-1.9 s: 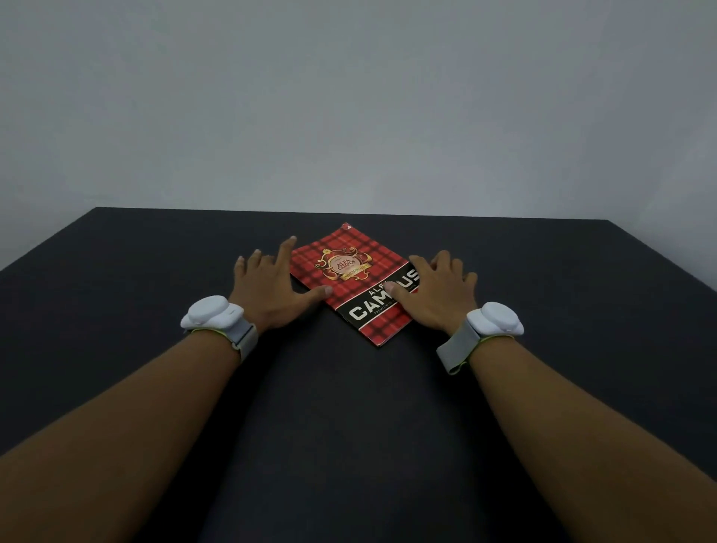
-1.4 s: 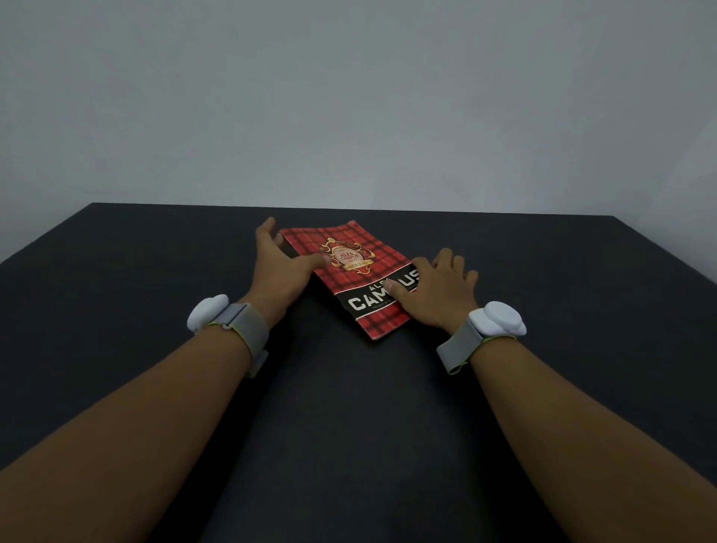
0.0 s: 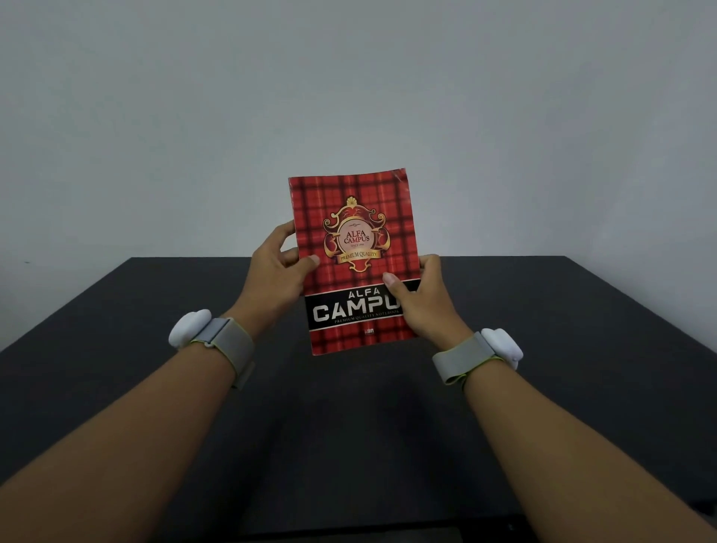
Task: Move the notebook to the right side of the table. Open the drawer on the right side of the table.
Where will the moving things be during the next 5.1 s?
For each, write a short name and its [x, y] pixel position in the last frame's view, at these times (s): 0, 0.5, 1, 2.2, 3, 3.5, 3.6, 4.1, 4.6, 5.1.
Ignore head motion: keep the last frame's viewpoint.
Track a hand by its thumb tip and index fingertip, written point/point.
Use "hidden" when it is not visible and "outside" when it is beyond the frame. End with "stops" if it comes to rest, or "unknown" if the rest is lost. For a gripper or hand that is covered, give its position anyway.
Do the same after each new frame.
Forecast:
red plaid notebook: [357, 261] [378, 245] [418, 237] [629, 297] [627, 387] [636, 395] [643, 396] stops
black desk drawer: hidden hidden hidden [675, 517] [675, 517] [675, 517] [675, 517] [675, 517] [702, 521] outside
left hand: [316, 255]/[309, 225] [333, 235]/[325, 203] [370, 225]/[362, 189] [586, 285]/[566, 256] [609, 382]/[575, 347] [625, 396]/[605, 376] [636, 408]/[615, 382] [677, 461]/[645, 422] [693, 485]/[641, 428] [681, 483]/[641, 437]
right hand: [387, 272]/[405, 264] [413, 255]/[433, 250] [454, 250]/[476, 244] [678, 313]/[706, 305] [672, 390]/[691, 385] [713, 403]/outside outside [706, 510]/[701, 507] [692, 509]/[690, 504] outside

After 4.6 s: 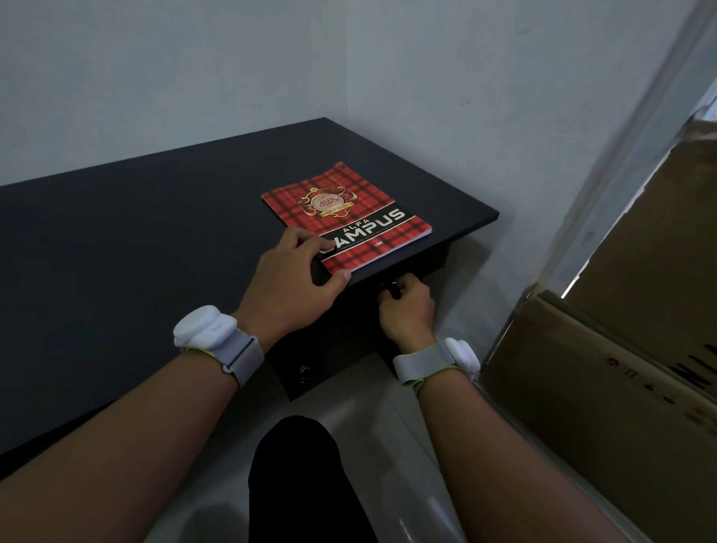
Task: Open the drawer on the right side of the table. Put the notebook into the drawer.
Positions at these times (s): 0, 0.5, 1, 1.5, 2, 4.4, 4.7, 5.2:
red plaid notebook: [343, 214] [343, 214] [343, 214] [343, 214] [343, 224] [453, 340] [403, 312] [396, 323]
black desk drawer: [370, 293] [383, 300] [399, 315] [409, 333] [407, 346] stops
left hand: [350, 269]/[332, 242] [347, 272]/[331, 250] [349, 277]/[331, 256] [347, 266]/[333, 265] [361, 258]/[303, 234] [452, 387]/[452, 368] [399, 350]/[396, 334] [410, 352]/[374, 347]
right hand: [386, 289]/[389, 286] [402, 302]/[403, 305] [428, 327]/[428, 329] [450, 362]/[449, 365] [450, 384]/[452, 386] [445, 386]/[445, 363] [446, 392]/[450, 394] [448, 392]/[448, 391]

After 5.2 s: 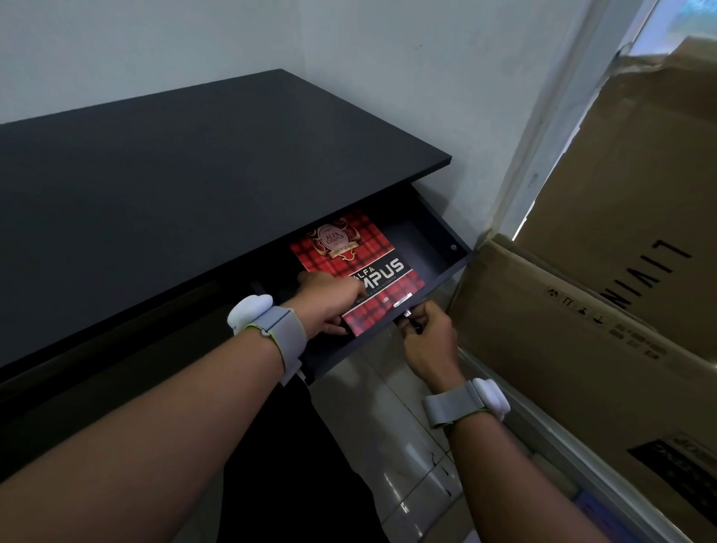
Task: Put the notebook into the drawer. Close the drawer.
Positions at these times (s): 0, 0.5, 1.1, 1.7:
black desk drawer: [367, 279] [367, 275] [361, 259] [345, 234]
left hand: [369, 288]/[337, 289] [388, 301]/[348, 234] [340, 273]/[311, 207] [305, 237]/[302, 214]
right hand: [407, 327]/[406, 324] [403, 314]/[404, 314] [378, 272]/[380, 269] [345, 255]/[359, 232]

